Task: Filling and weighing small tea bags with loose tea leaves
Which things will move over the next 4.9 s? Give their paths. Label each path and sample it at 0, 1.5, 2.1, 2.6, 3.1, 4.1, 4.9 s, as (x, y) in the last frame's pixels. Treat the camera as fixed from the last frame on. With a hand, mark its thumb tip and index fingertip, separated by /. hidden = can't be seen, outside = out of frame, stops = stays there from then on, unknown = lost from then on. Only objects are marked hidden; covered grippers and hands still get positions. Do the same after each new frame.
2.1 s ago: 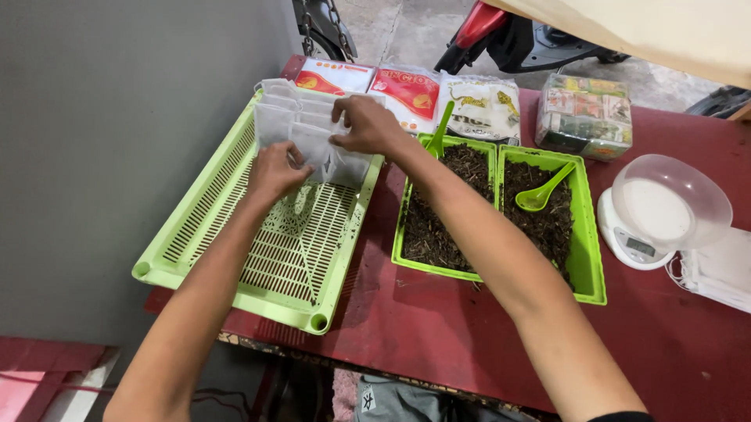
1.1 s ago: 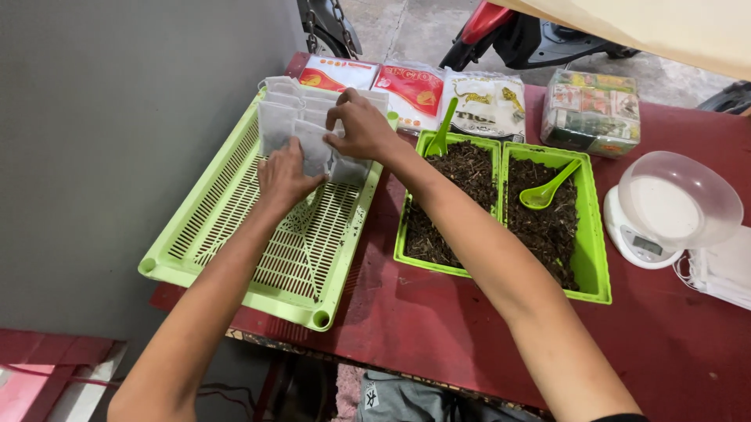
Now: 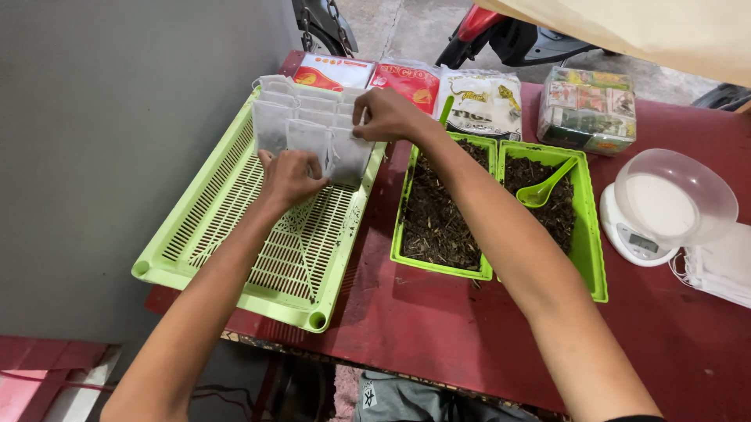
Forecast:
filled white tea bag: (307, 143) (305, 141) (307, 142) (306, 140) (325, 154) stops
left hand: (329, 178)/(317, 180) (321, 182)/(320, 187) (325, 180)/(321, 187) (331, 166)/(324, 174) (419, 187)/(417, 178) (693, 201)/(696, 193) (708, 246)/(712, 241)
right hand: (353, 135)/(356, 128) (325, 131)/(325, 131) (328, 128)/(328, 130) (339, 136)/(351, 140) (448, 182)/(466, 205) (719, 221)/(722, 229) (741, 260)/(742, 246)

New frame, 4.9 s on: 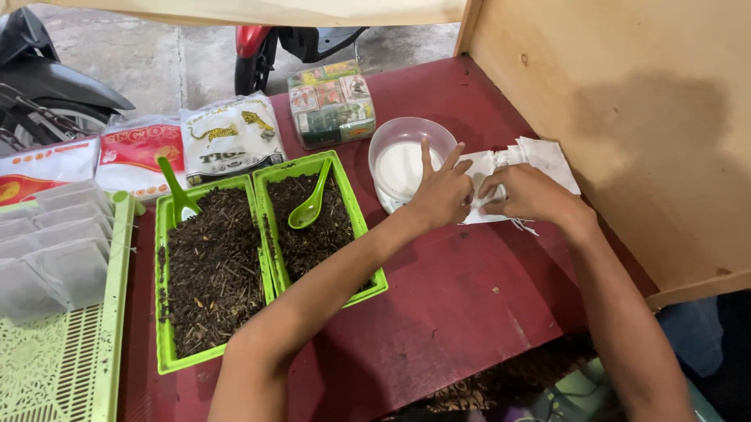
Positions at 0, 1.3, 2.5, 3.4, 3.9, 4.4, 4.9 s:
white drawstring tea bag: (479, 182) (507, 195) (436, 181) (347, 145) (329, 154) (314, 168) (312, 169)
left hand: (466, 209)/(469, 203) (497, 217)/(499, 205) (428, 166)/(416, 162) (338, 146)/(324, 129) (311, 134)/(294, 120) (310, 150)/(298, 131) (290, 156)/(291, 144)
right hand: (483, 215)/(484, 202) (519, 207)/(515, 204) (443, 185)/(439, 147) (336, 152)/(342, 135) (337, 157)/(318, 126) (319, 155)/(311, 135) (331, 159)/(329, 148)

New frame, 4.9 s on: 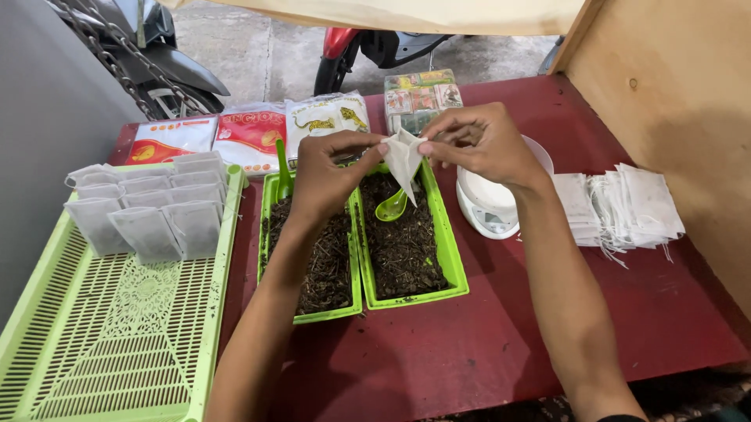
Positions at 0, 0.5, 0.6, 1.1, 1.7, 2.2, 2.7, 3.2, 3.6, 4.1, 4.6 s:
white drawstring tea bag: (402, 162) (399, 166) (399, 179) (402, 173) (392, 163) (390, 161) (367, 142) (369, 142) (377, 167) (396, 192) (398, 181)
left hand: (382, 147)/(384, 135) (403, 172)/(404, 133) (400, 181)/(408, 151) (387, 172)/(391, 165) (371, 160)/(372, 154) (372, 156)/(369, 152) (350, 136)/(343, 135) (349, 135)/(345, 131) (370, 158)/(367, 154) (381, 177)/(389, 165) (384, 158)/(371, 134)
right hand: (423, 152)/(421, 140) (416, 165)/(413, 156) (408, 171)/(407, 162) (421, 137)/(416, 126) (418, 133)/(416, 150) (408, 134)/(406, 150) (410, 153)/(402, 165) (405, 165)/(403, 177) (406, 170)/(403, 163) (396, 184)/(388, 167) (415, 171)/(406, 156)

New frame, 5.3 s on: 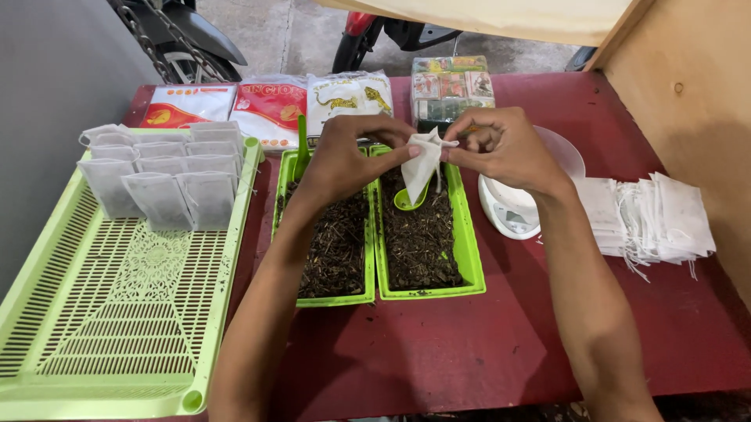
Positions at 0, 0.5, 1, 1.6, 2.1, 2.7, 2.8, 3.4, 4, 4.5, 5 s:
white drawstring tea bag: (420, 162) (404, 153) (396, 154) (393, 151) (389, 146) (396, 149) stops
green plastic spoon: (411, 196) (411, 196) (416, 188) (413, 192) (405, 202) (452, 225) (458, 239) (439, 236) (438, 229) stops
left hand: (415, 152)/(418, 133) (394, 141)/(401, 130) (386, 138)/(393, 128) (380, 138)/(390, 125) (378, 131)/(381, 120) (389, 142)/(392, 133) stops
right hand: (445, 156)/(448, 140) (431, 166)/(440, 158) (435, 175)/(431, 175) (432, 179)/(432, 172) (407, 191)/(401, 187) (460, 205)/(468, 212) (470, 217)/(475, 230) (448, 231)/(451, 230) (449, 214)/(456, 229) (448, 218)/(445, 232) (452, 212)/(448, 222)

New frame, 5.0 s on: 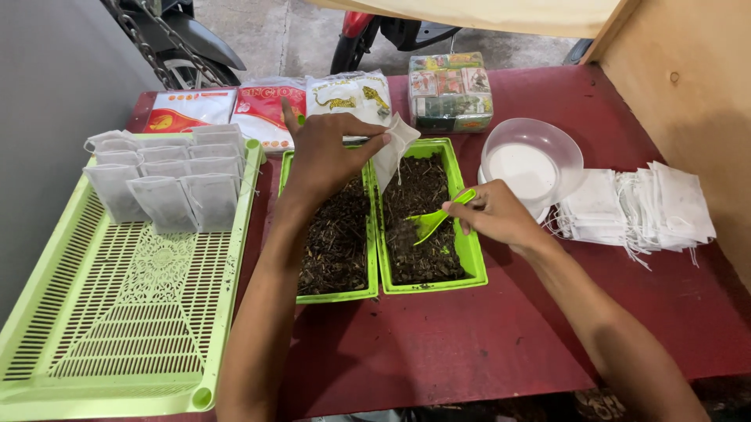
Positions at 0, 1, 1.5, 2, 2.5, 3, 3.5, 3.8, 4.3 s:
white drawstring tea bag: (393, 148) (380, 160) (380, 148) (386, 158) (395, 166) (400, 162) (406, 163) (410, 164) (414, 164)
green plastic spoon: (435, 218) (447, 170) (461, 139) (453, 122) (448, 123) (446, 117) (437, 119) (435, 122) (427, 130)
left hand: (385, 136)/(387, 127) (382, 137)/(378, 133) (376, 134)/(382, 125) (390, 144)/(390, 135) (401, 145)/(404, 138) (404, 141)/(406, 140) (409, 142)/(408, 138) (414, 146)/(412, 142) (414, 145)/(412, 143)
right hand: (452, 205)/(448, 215) (470, 154)/(472, 165) (488, 117)/(489, 130) (481, 98)/(485, 112) (467, 100)/(470, 113) (459, 100)/(463, 118) (441, 109)/(460, 126) (436, 118)/(452, 122) (430, 130)/(439, 132)

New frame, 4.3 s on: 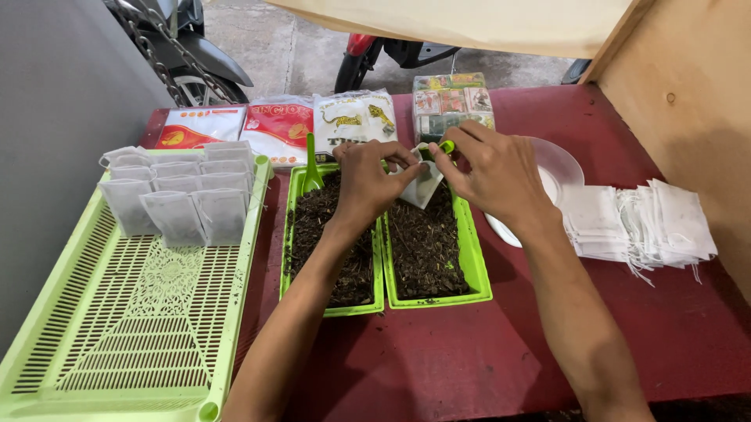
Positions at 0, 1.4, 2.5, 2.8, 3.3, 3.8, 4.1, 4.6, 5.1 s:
white drawstring tea bag: (421, 182) (418, 179) (386, 155) stops
green plastic spoon: (434, 149) (433, 150) (450, 216) (438, 254) (421, 240) (420, 227) (420, 228) (423, 216) (433, 188)
left hand: (421, 164)/(419, 162) (415, 160)/(413, 159) (381, 141)/(378, 134) stops
right hand: (437, 149)/(445, 151) (440, 156)/(443, 155) (449, 185)/(458, 194) (421, 224)/(437, 230) (410, 215)/(428, 228) (417, 208)/(418, 214) (416, 214)/(415, 219) (430, 198)/(424, 202) (447, 170)/(440, 174)

